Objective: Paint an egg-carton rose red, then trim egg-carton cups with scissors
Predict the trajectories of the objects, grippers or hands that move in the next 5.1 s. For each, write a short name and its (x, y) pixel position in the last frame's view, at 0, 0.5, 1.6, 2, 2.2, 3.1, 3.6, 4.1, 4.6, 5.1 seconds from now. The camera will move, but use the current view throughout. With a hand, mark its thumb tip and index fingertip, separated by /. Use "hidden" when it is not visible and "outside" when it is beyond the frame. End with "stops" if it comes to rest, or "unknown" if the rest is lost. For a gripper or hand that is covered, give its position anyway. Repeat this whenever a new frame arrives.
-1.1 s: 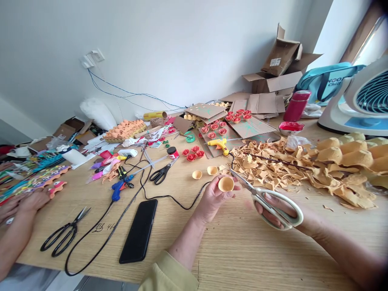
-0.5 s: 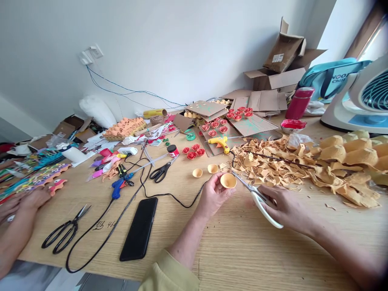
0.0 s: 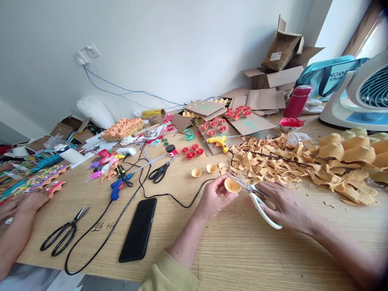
white-handled scissors: (256, 199) (255, 199) (255, 200) (255, 201) (255, 201) (257, 202) (264, 190) (268, 188) (264, 190) (256, 197)
yellow egg-carton cup: (232, 186) (233, 186) (229, 189) (231, 192) (230, 192) (227, 194) (226, 188) (225, 186) (225, 187) (225, 183)
left hand: (241, 194)/(235, 179) (240, 196)/(237, 180) (233, 197)/(238, 183) (236, 201)/(241, 188) (234, 201)/(240, 190) (231, 205)/(235, 192) (234, 200)/(230, 182) (234, 196)/(228, 180) (235, 196)/(227, 181) (235, 192)/(226, 177)
right hand: (254, 200)/(260, 202) (254, 202)/(263, 204) (256, 205)/(266, 207) (255, 207)/(265, 206) (255, 206)/(265, 207) (256, 203)/(265, 208) (257, 195)/(260, 202) (264, 189)/(259, 201) (258, 195)/(259, 206) (253, 199)/(269, 207)

